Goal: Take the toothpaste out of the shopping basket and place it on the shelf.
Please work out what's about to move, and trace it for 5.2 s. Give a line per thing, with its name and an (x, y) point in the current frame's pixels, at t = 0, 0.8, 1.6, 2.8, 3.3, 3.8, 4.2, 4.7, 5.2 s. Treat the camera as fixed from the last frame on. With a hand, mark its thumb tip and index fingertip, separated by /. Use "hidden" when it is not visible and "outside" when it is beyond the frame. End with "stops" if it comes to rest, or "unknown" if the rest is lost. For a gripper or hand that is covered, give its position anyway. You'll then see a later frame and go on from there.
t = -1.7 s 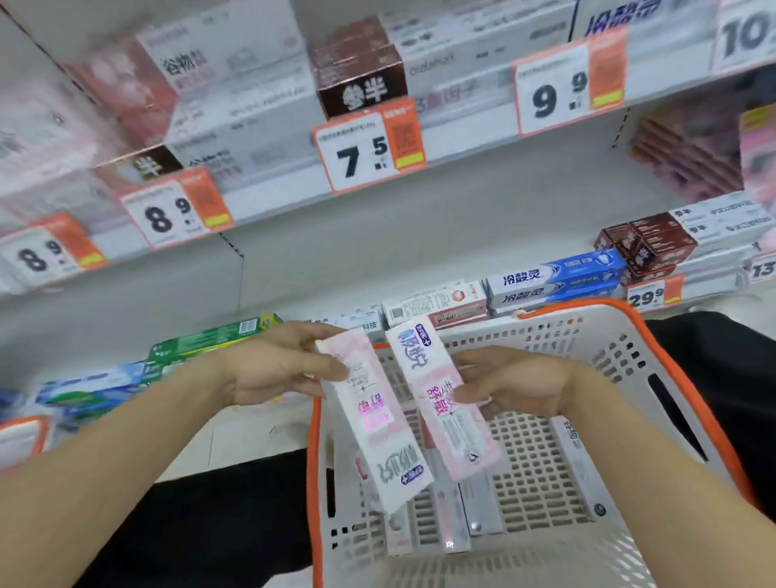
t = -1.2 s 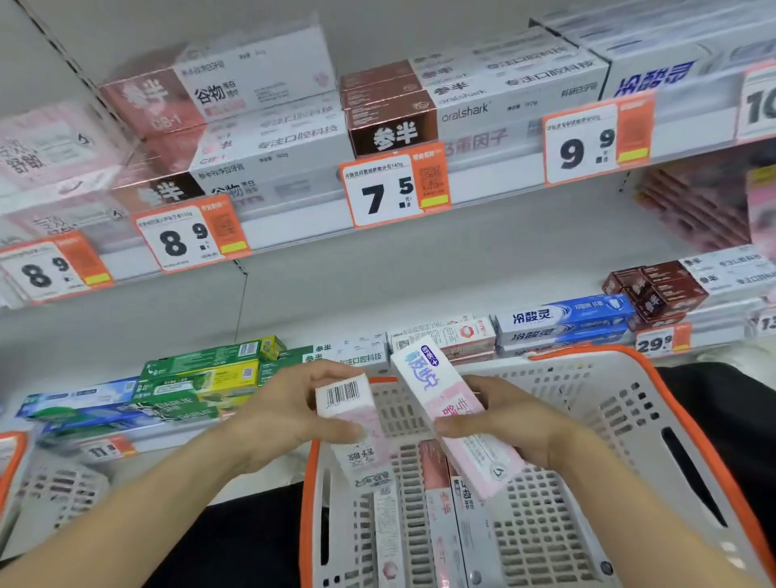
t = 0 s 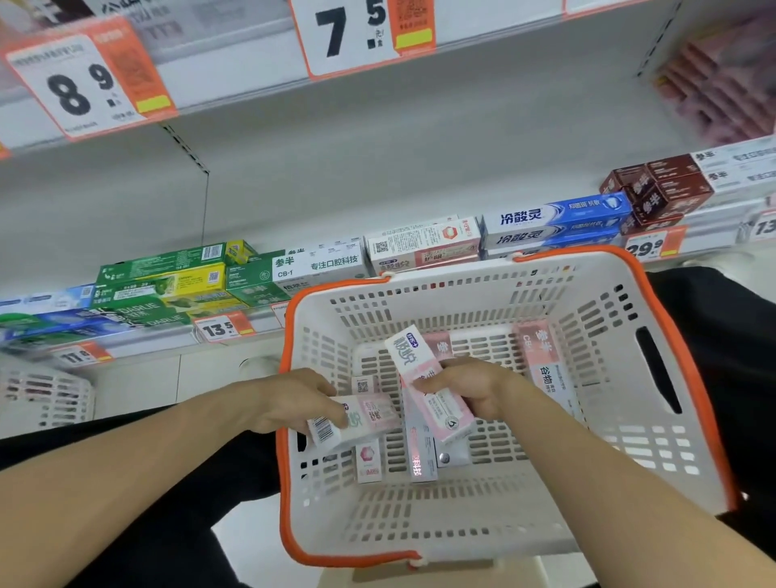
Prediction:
pink and white toothpaste box: (354, 419) (374, 351) (79, 234) outside outside outside outside outside outside
pink and white toothpaste box: (430, 386) (428, 328) (235, 193) outside outside outside outside outside outside
left hand: (347, 426)/(345, 404) (353, 319)/(348, 299) outside/(46, 86) outside outside outside outside outside outside
right hand: (415, 390)/(410, 382) (442, 342)/(415, 300) (207, 222)/(168, 138) outside outside outside outside outside outside

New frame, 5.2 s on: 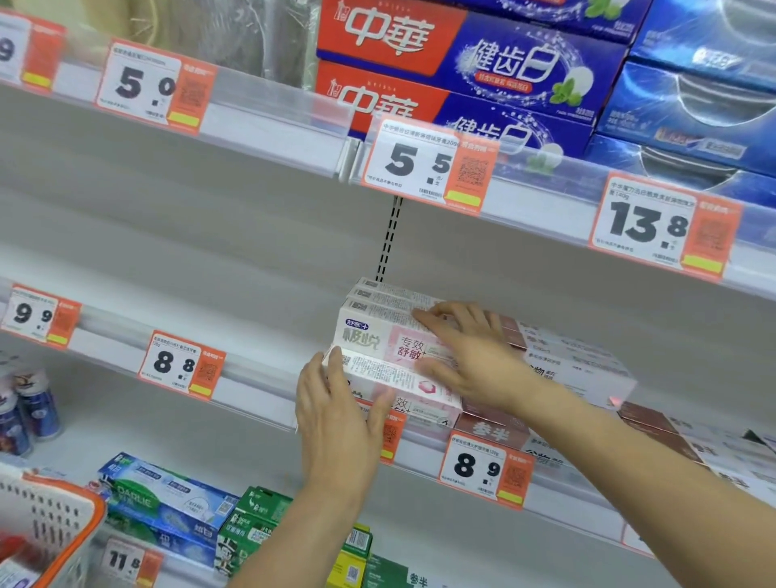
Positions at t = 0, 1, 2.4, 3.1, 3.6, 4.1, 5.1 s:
pink and white toothpaste box: hidden outside outside outside outside (406, 348) (398, 357)
left hand: (389, 384)/(336, 347) outside outside outside (491, 575)/(481, 508) (346, 335)/(340, 316) (335, 350)/(310, 324)
right hand: (418, 357)/(417, 306) outside outside outside outside (454, 379)/(462, 329) (456, 400)/(474, 349)

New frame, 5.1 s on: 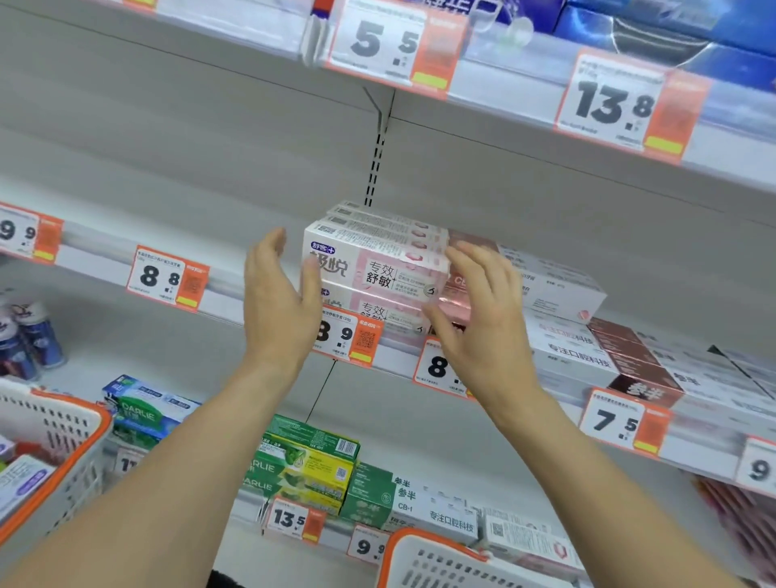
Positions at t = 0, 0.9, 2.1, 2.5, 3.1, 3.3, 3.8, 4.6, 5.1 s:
red and white SP-1 toothpaste box: hidden outside outside outside (539, 583) (548, 538) (516, 471) (522, 466) (608, 491)
brown and white CB-1 toothpaste box: hidden outside outside outside outside (635, 558) (599, 287) (518, 292) (518, 292)
left hand: (311, 255)/(287, 233) outside outside outside outside/(544, 571) outside/(562, 529) (564, 521)/(524, 462) (565, 502)/(532, 450) (635, 498)/(587, 446)
right hand: (428, 302)/(446, 252) outside outside outside outside outside/(634, 572) (624, 294)/(608, 263) (580, 296)/(573, 288) (624, 539)/(612, 422)

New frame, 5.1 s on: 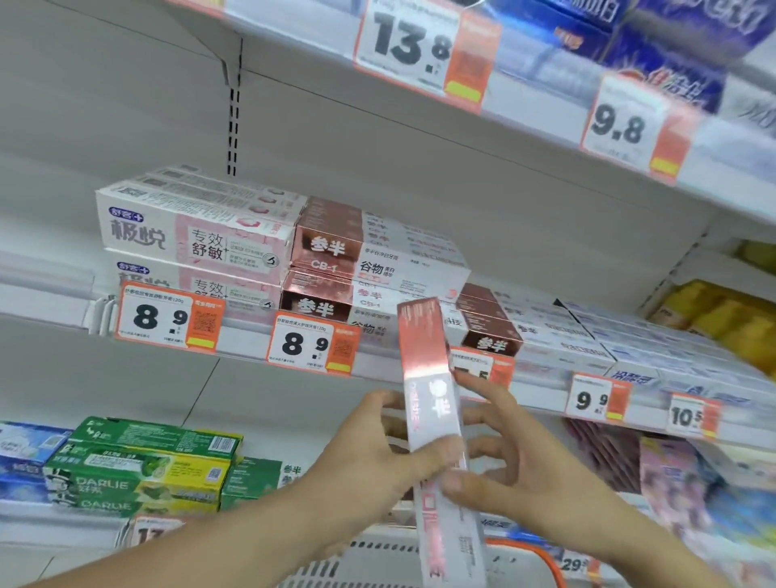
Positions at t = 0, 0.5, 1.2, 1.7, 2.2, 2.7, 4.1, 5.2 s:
red and white SP-1 toothpaste box: (436, 443) (548, 472) (578, 273) (512, 264) (509, 277) (508, 280) (500, 283) (503, 288)
left hand: (459, 444)/(427, 402) (528, 417)/(477, 367) (481, 317)/(468, 284) (429, 296)/(425, 262) (426, 298)/(427, 261) (420, 299)/(422, 261) (419, 298)/(421, 261) (476, 304)/(478, 280)
right hand: (441, 486)/(446, 375) (581, 505)/(505, 431) (594, 310)/(604, 267) (537, 270)/(519, 247) (512, 287)/(499, 265) (511, 287)/(500, 266) (499, 290)/(490, 276) (561, 288)/(554, 271)

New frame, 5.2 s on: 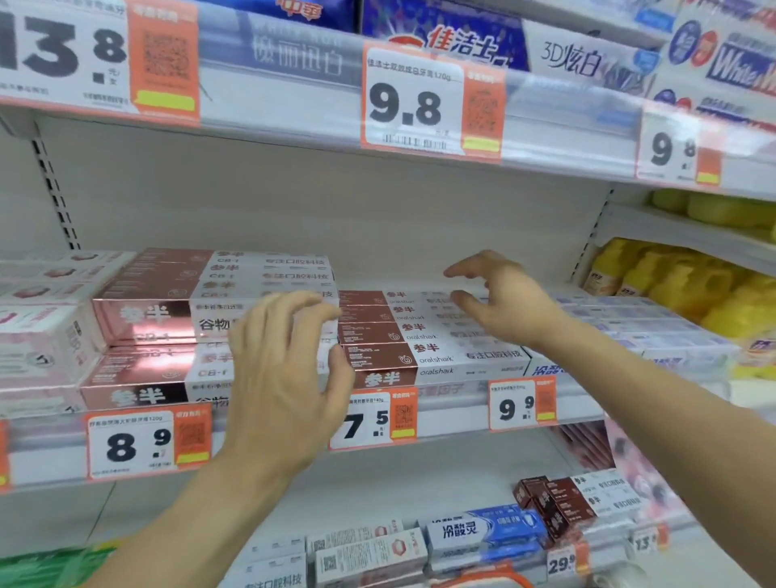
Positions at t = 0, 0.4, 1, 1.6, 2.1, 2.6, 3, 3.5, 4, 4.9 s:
brown and white CB-1 toothpaste box: hidden outside outside outside (227, 422) (181, 332) (200, 346) (211, 340) (202, 340) (228, 341)
left hand: (333, 346)/(330, 316) outside outside outside (184, 407)/(137, 327) (97, 393)/(39, 296) (101, 385)/(50, 303) (99, 385)/(53, 302) (97, 386)/(55, 303) (130, 396)/(93, 295)
right hand: (454, 291)/(445, 273) outside outside outside (358, 454)/(366, 382) (269, 338)/(266, 292) (276, 384)/(260, 307) (281, 379)/(267, 304) (256, 380)/(218, 288) (171, 263)/(200, 232)

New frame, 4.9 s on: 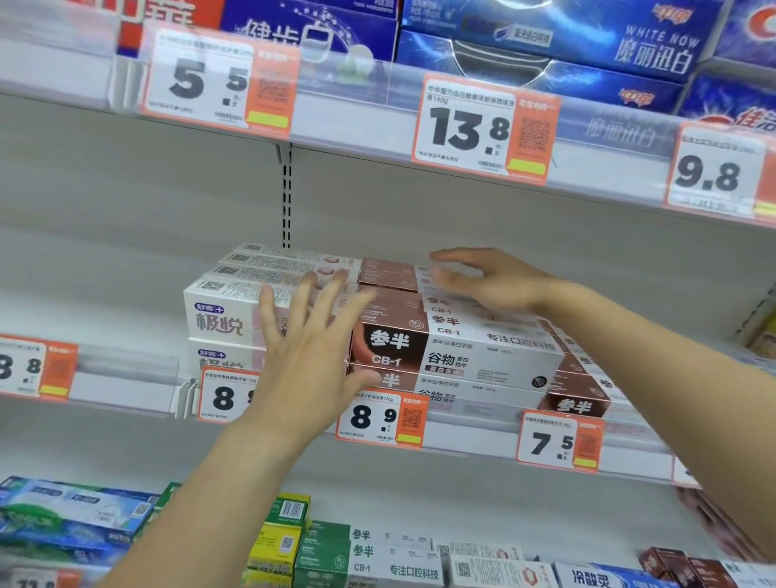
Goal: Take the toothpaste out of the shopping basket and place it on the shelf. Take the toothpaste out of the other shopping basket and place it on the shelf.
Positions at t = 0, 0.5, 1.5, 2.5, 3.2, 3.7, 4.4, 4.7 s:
left hand: (380, 377)/(369, 294) (385, 371)/(365, 310) (320, 302)/(293, 250) (325, 297)/(314, 259) (373, 357)/(359, 296) outside outside outside
right hand: (429, 277)/(428, 252) (428, 289)/(422, 273) (367, 370)/(368, 286) (319, 349)/(334, 273) (566, 425)/(555, 380) outside/(420, 582) outside outside

